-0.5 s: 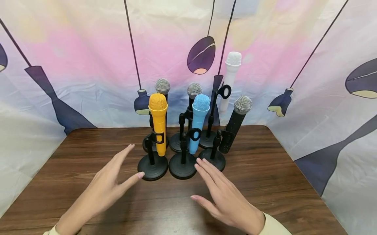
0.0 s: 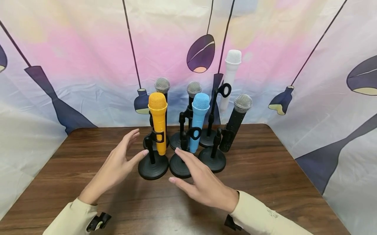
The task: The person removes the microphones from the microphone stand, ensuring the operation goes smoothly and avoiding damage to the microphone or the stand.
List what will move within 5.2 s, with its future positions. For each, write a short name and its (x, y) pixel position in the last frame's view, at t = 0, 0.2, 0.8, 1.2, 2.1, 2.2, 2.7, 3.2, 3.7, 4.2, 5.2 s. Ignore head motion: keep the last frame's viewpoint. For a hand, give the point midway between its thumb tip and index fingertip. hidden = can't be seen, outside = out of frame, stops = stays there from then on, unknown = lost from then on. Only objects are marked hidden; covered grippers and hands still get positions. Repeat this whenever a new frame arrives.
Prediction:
yellow microphone: (159, 122) (159, 122) (159, 122) (159, 122) (159, 125) (159, 126) (160, 131) (164, 137) (170, 143) (176, 145) (193, 151)
black microphone stand with ring clip: (151, 155) (151, 155) (151, 155) (152, 155) (151, 157) (151, 158) (152, 164) (155, 171) (159, 176) (164, 180) (176, 186)
left hand: (138, 140) (140, 137) (146, 134) (147, 135) (147, 140) (146, 141) (147, 148) (151, 155) (156, 162) (163, 165) (176, 172)
right hand: (168, 164) (163, 154) (159, 133) (151, 129) (150, 134) (150, 135) (151, 140) (155, 147) (159, 153) (165, 156) (182, 163)

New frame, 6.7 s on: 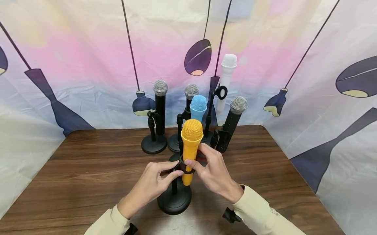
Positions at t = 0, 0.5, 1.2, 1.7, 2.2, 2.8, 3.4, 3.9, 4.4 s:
yellow microphone: (190, 151) (191, 150) (193, 149) (193, 148) (193, 145) (193, 144) (194, 141) (194, 140) (195, 134)

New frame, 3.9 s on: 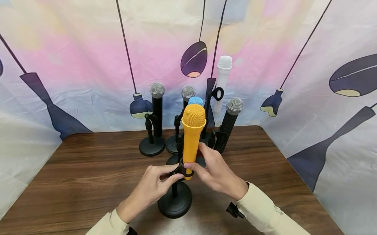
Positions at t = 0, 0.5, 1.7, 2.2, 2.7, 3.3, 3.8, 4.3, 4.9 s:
yellow microphone: (191, 141) (192, 135) (199, 125) (215, 117) (222, 122) (234, 132) (242, 137) (244, 140) (239, 145)
black microphone stand with ring clip: (174, 189) (174, 189) (175, 188) (175, 188) (165, 187) (151, 182) (141, 179) (130, 174) (122, 168)
left hand: (179, 171) (179, 171) (178, 168) (175, 172) (163, 169) (146, 165) (134, 160) (122, 155) (113, 149)
right hand: (181, 157) (183, 155) (185, 145) (197, 136) (206, 143) (221, 150) (229, 153) (233, 154) (233, 155)

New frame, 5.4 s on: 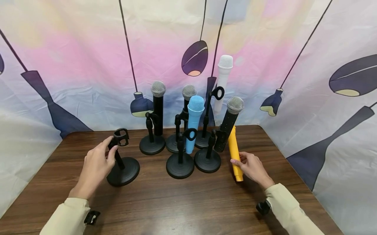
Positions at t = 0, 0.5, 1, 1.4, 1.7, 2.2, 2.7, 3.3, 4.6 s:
black microphone stand with ring clip: (119, 160) (116, 156) (114, 154) stops
left hand: (108, 141) (105, 137) (102, 134) (103, 134) (100, 135) (115, 134) (143, 138) (143, 126) (144, 120)
right hand: (230, 157) (228, 162) (228, 164) (227, 164) (229, 162) (233, 160) (226, 166) (203, 177) (171, 167)

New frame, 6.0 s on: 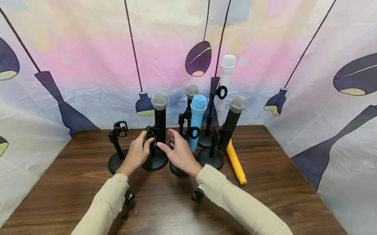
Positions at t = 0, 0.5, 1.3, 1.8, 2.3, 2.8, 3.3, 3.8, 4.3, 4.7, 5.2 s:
black microphone with silver head: (160, 120) (161, 125) (162, 132) (166, 139) (173, 144) (183, 149) (194, 151) stops
black microphone stand with round base: (153, 148) (152, 154) (153, 162) (156, 171) (162, 177) (170, 181) (180, 185) stops
left hand: (147, 136) (148, 142) (150, 150) (155, 159) (161, 166) (170, 172) (179, 177) (182, 173) stops
right hand: (158, 136) (153, 129) (153, 138) (157, 146) (164, 151) (174, 156) (185, 159) (187, 161) (188, 158) stops

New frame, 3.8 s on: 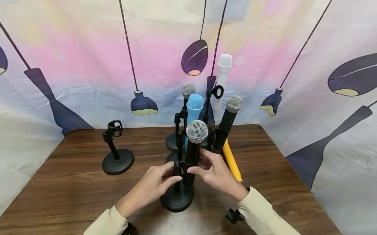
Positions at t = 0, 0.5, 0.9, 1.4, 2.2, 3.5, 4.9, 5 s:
black microphone with silver head: (193, 153) (193, 153) (192, 153) (193, 151) (194, 150) (194, 146) (196, 143) (196, 142)
right hand: (183, 161) (184, 158) (184, 159) (185, 157) (185, 155) stops

